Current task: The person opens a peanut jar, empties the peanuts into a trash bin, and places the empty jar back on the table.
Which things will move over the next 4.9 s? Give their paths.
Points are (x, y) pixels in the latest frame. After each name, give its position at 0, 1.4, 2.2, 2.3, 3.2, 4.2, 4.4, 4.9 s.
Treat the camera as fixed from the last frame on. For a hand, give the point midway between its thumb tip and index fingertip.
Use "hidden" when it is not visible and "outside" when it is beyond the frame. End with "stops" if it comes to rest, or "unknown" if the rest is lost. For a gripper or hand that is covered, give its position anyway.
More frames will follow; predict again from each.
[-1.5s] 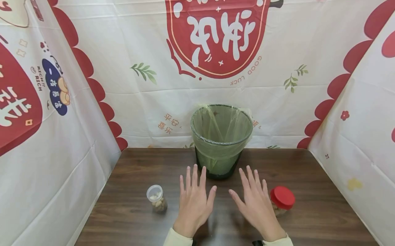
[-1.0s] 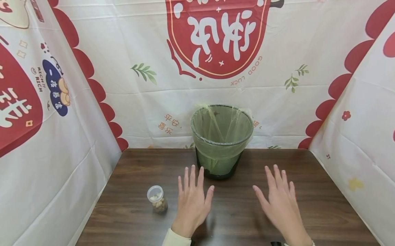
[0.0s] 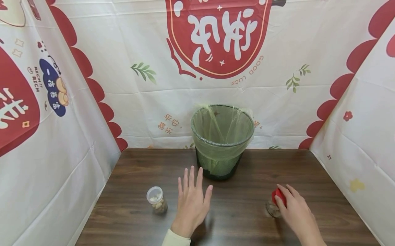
wide clear plastic jar: (274, 208) (224, 193) (218, 192) (218, 192) (216, 193) (214, 192) (214, 191) (207, 184)
red jar lid: (280, 197) (237, 188) (228, 187) (229, 187) (228, 189) (228, 189) (231, 188) (252, 180)
right hand: (283, 191) (238, 185) (232, 183) (232, 184) (230, 189) (232, 189) (236, 188) (257, 181)

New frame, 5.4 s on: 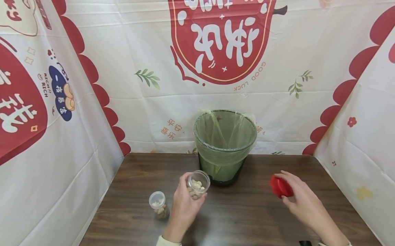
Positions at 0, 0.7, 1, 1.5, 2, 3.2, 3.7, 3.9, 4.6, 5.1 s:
wide clear plastic jar: (197, 186) (187, 185) (181, 182) (176, 175) (174, 157) (199, 103) (209, 105) (210, 107) (212, 109) (211, 110)
red jar lid: (281, 187) (286, 206) (286, 210) (287, 213) stops
left hand: (205, 185) (195, 183) (190, 181) (185, 173) (184, 155) (204, 102) (213, 103) (214, 104) (217, 104) (217, 107)
right hand: (285, 188) (289, 203) (290, 208) (291, 206) (292, 177) (250, 114) (252, 116) (253, 121) stops

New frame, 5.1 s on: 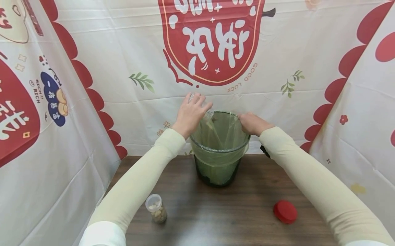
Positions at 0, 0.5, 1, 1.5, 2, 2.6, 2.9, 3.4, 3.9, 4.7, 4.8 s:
wide clear plastic jar: (206, 111) (205, 112) (203, 112) (202, 103) (201, 118) (201, 105) (202, 106) (201, 117) (198, 110) (158, 120) (151, 128)
left hand: (211, 109) (211, 110) (211, 106) (205, 99) (206, 116) (205, 102) (205, 102) (205, 113) (201, 105) (163, 120) (157, 128)
right hand: (247, 124) (247, 124) (248, 125) (248, 125) (248, 124) (248, 124) (248, 124) (248, 125) (245, 116) (249, 126) (250, 132)

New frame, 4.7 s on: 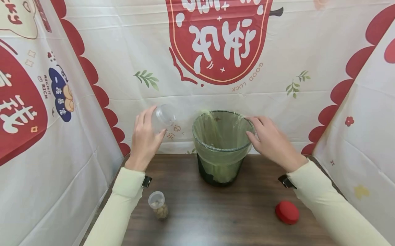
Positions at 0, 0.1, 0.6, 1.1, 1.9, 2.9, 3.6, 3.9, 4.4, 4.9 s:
wide clear plastic jar: (163, 118) (156, 125) (130, 167) (128, 192) (130, 201) (130, 200) (129, 203) stops
slim clear plastic jar: (160, 209) (160, 209) (160, 209) (160, 209) (160, 209) (160, 209) (165, 210) (174, 204) (181, 187) (191, 187)
translucent white jar lid: (156, 200) (156, 200) (156, 200) (156, 200) (156, 200) (156, 200) (169, 191) (175, 187) (185, 180) (196, 181)
left hand: (167, 118) (161, 126) (137, 165) (135, 193) (134, 199) (135, 192) (141, 190) (152, 187) (182, 185) (200, 183)
right hand: (253, 126) (254, 132) (248, 167) (236, 187) (217, 187) (156, 203) (165, 203) (176, 193) (187, 179) (199, 181)

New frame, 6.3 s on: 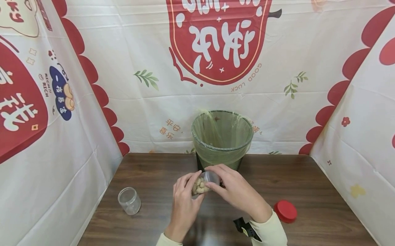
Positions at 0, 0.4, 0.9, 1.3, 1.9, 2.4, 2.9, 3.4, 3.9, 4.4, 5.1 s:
slim clear plastic jar: (199, 186) (202, 185) (203, 185) (204, 185) (204, 185) (204, 185) (206, 186) stops
translucent white jar lid: (211, 180) (213, 180) (214, 179) (215, 180) (215, 179) (216, 179) (217, 182) (218, 181) (219, 180) (221, 184) (237, 180)
left hand: (210, 182) (212, 182) (212, 182) (213, 182) (213, 182) (214, 182) (213, 182) (215, 183) (216, 184) (218, 185) (212, 189)
right hand: (212, 177) (214, 179) (215, 177) (217, 177) (216, 177) (217, 178) (219, 183) (220, 172) (220, 180) (222, 185) (237, 182)

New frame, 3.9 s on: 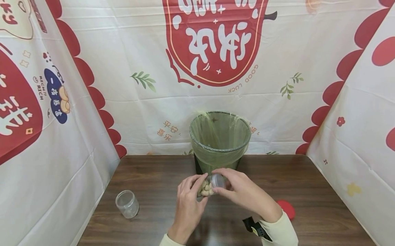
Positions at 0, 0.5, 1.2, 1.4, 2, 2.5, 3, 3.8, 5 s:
slim clear plastic jar: (207, 187) (207, 189) (205, 190) (200, 188) (192, 185) (190, 184) (189, 184) (186, 160) (195, 112)
translucent white jar lid: (218, 182) (220, 185) (235, 181) (247, 172) (273, 154) (272, 178) (274, 186) (278, 188) (278, 188)
left hand: (214, 185) (216, 186) (211, 190) (206, 188) (199, 185) (196, 184) (195, 184) (190, 160) (200, 110)
right hand: (219, 181) (221, 186) (236, 183) (248, 172) (273, 155) (276, 176) (279, 186) (279, 150) (246, 117)

